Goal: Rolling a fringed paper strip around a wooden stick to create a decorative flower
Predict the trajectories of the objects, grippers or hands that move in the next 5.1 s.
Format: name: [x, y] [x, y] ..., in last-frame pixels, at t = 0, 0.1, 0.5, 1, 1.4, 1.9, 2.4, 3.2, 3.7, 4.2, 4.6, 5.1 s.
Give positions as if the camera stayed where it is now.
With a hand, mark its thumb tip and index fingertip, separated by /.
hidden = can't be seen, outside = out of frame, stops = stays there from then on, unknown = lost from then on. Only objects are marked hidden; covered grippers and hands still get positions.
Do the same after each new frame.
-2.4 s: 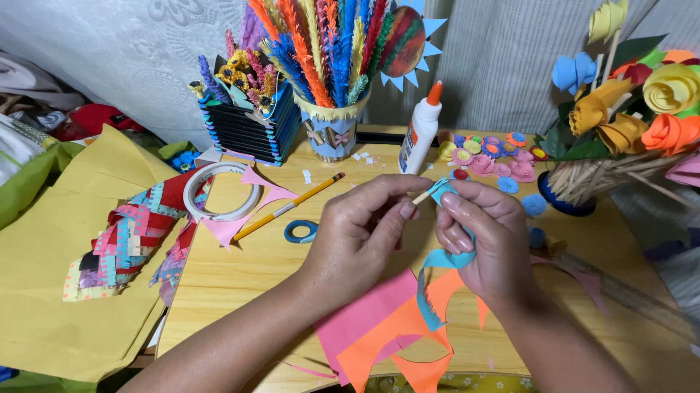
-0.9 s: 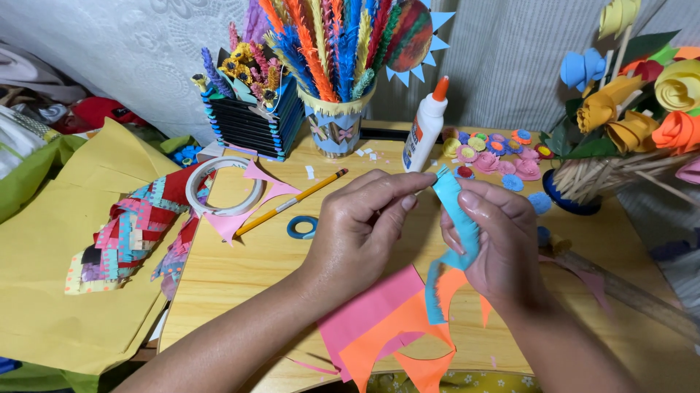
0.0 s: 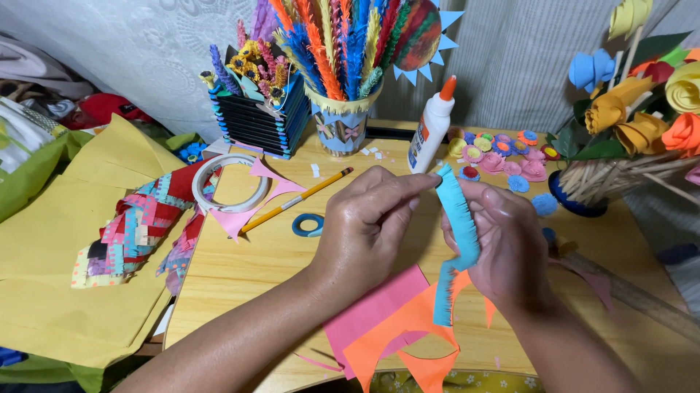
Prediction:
wooden stick: [420, 190] [420, 190] [418, 193] [414, 196] [414, 197] [413, 210] [431, 199] [428, 197] [421, 206] [431, 200] stops
turquoise fringed paper strip: [467, 242] [467, 242] [463, 243] [451, 246] [412, 236] [432, 237] [442, 228] [447, 228] [452, 228] [454, 231] stops
left hand: [415, 195]/[434, 180] [418, 194]/[434, 175] [414, 201]/[414, 173] [418, 203]/[410, 178] [419, 204]/[410, 179] [424, 213]/[410, 190] [423, 207]/[437, 191] [422, 203]/[430, 190] [430, 212]/[435, 193] [425, 208]/[433, 201] [431, 210]/[437, 202] [424, 208]/[434, 200]
right hand: [486, 199]/[438, 181] [486, 199]/[439, 181] [466, 209]/[435, 185] [445, 215]/[433, 188] [462, 204]/[429, 179] [427, 214]/[434, 192] [448, 193]/[456, 181] [452, 193]/[451, 176] [456, 190]/[454, 188] [457, 191]/[453, 193] [459, 190]/[456, 188] [462, 186]/[459, 182]

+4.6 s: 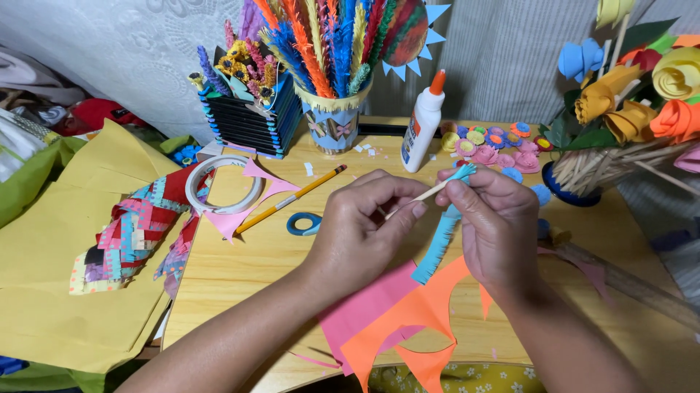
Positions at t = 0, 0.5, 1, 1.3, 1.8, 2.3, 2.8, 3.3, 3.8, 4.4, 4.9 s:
wooden stick: [421, 198] [423, 194] [420, 188] [422, 188] [430, 195] [432, 194] [426, 214] [432, 214] [436, 208] [428, 202] [430, 205]
turquoise fringed paper strip: [446, 226] [452, 225] [457, 221] [458, 222] [465, 223] [461, 223] [485, 215] [478, 220] [478, 217] [472, 216] [421, 102]
left hand: [422, 204]/[428, 196] [415, 202]/[425, 195] [410, 200]/[421, 195] [409, 199]/[422, 193] [415, 203]/[431, 197] [417, 205]/[435, 197] [418, 230]/[432, 234] [422, 232]/[433, 237] [421, 231]/[432, 228] [448, 235]/[453, 232] [369, 163]/[355, 116]
right hand: [451, 183]/[449, 182] [453, 179]/[451, 176] [463, 172]/[460, 171] [469, 186]/[450, 170] [461, 185]/[459, 173] [461, 180]/[454, 177] [491, 163]/[476, 165] [486, 169]/[479, 169] [485, 169]/[479, 169] [487, 169]/[486, 170] [491, 163]/[495, 178]

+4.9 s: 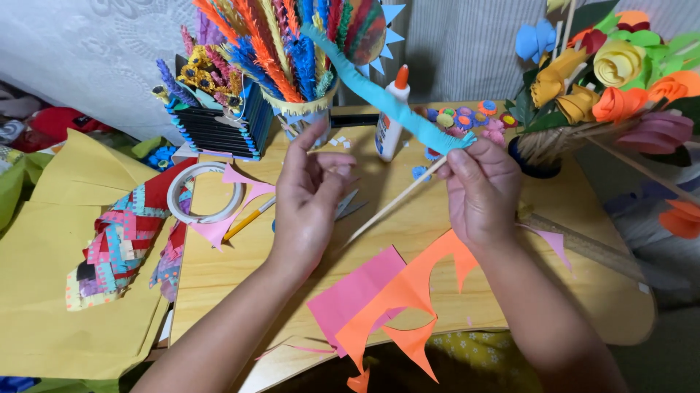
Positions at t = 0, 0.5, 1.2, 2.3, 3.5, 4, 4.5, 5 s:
wooden stick: [402, 196] [409, 209] [385, 267] [381, 260] [386, 255] stops
turquoise fringed paper strip: [385, 100] [349, 105] [368, 203] [352, 194] stops
left hand: [341, 168]/[324, 124] [399, 219]/[390, 150] [393, 210]/[387, 177] [377, 190]/[358, 179] [379, 190]/[351, 159] [378, 191]/[352, 151] [379, 193]/[350, 152] [374, 189]/[346, 150]
right hand: [454, 154]/[458, 167] [424, 192]/[415, 189] [408, 204]/[402, 193] [385, 212]/[398, 180] [392, 208]/[409, 186] [390, 209]/[394, 187] [390, 212]/[392, 188] [385, 220]/[390, 187]

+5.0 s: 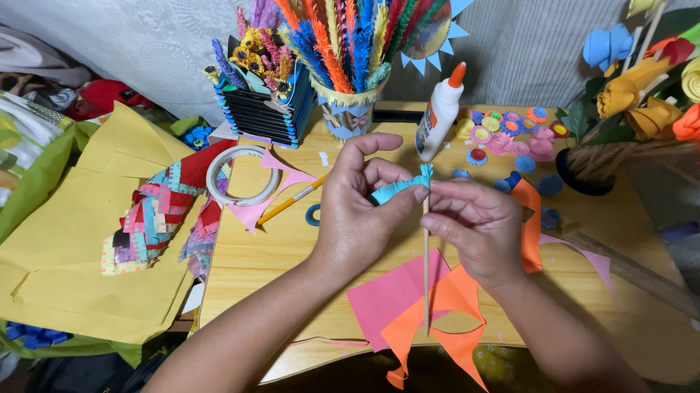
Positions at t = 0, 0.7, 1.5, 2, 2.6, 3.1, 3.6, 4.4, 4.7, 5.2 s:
right hand: [424, 222]/[434, 188] [426, 216]/[433, 185] [429, 219]/[432, 185] [422, 217]/[426, 185] [428, 207]/[429, 178] [426, 208]/[426, 181] [425, 208]/[418, 182] [422, 213]/[427, 183] [423, 210]/[428, 180] [423, 208]/[438, 183]

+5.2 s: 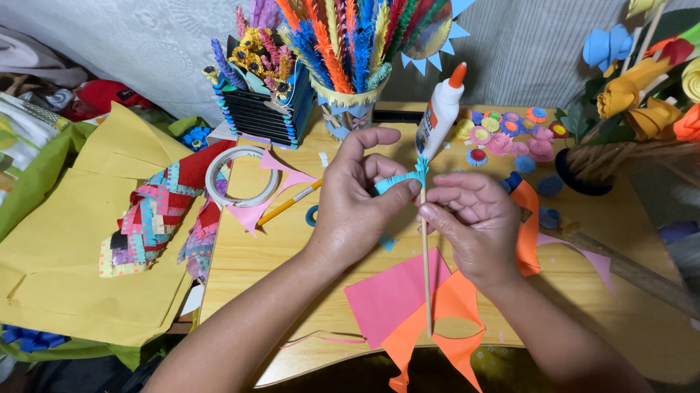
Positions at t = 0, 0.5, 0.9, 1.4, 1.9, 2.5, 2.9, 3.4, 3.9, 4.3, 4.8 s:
wooden stick: [425, 252] [428, 253] [427, 254] [423, 256] [421, 248] [427, 246] [427, 245] [428, 245] [426, 243] [425, 239] [449, 219]
turquoise fringed paper strip: [392, 182] [394, 182] [395, 184] [395, 182] [394, 181] [393, 181] [393, 180] [394, 181] [393, 181] [392, 183] [420, 188]
left hand: [417, 183]/[397, 140] [420, 185]/[397, 142] [423, 188]/[400, 144] [423, 187]/[399, 141] [423, 185]/[394, 140] [420, 182]/[395, 139] [418, 181]/[393, 139] [419, 183]/[394, 139] [419, 183]/[393, 140] [419, 182]/[393, 140] [440, 204]/[416, 147]
right hand: [424, 208]/[439, 183] [430, 210]/[456, 195] [433, 214]/[459, 210] [431, 212]/[440, 195] [419, 219]/[431, 184] [424, 217]/[432, 186] [428, 214]/[433, 185] [431, 213]/[434, 185] [431, 213]/[427, 183] [424, 217]/[429, 183] [454, 206]/[467, 181]

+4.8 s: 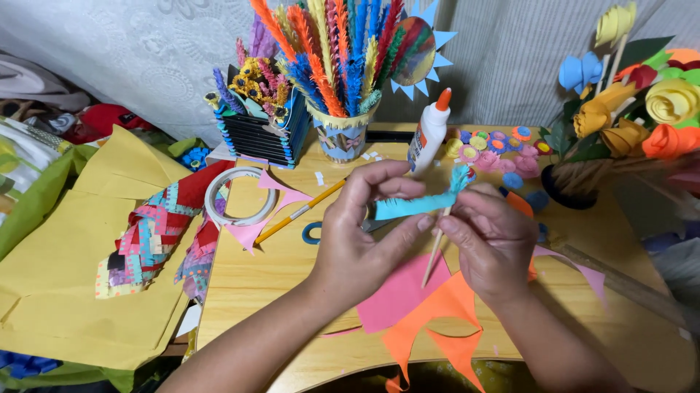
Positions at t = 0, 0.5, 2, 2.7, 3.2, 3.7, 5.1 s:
wooden stick: [440, 235] [447, 224] [450, 235] [452, 234] [458, 238] [464, 240] [417, 194]
turquoise fringed paper strip: [410, 205] [472, 247] [528, 271] [535, 272] [541, 264] [511, 264] [448, 237]
left hand: [428, 220]/[404, 168] [396, 183]/[422, 193] [442, 246]/[442, 242] [441, 243]/[439, 248] [456, 254]/[441, 265] [455, 255]/[449, 265] [396, 192]/[402, 190]
right hand: [444, 222]/[454, 198] [466, 202]/[472, 173] [470, 228]/[480, 230] [477, 225]/[483, 226] [492, 214]/[497, 205] [518, 211]/[516, 195] [492, 209]/[486, 196]

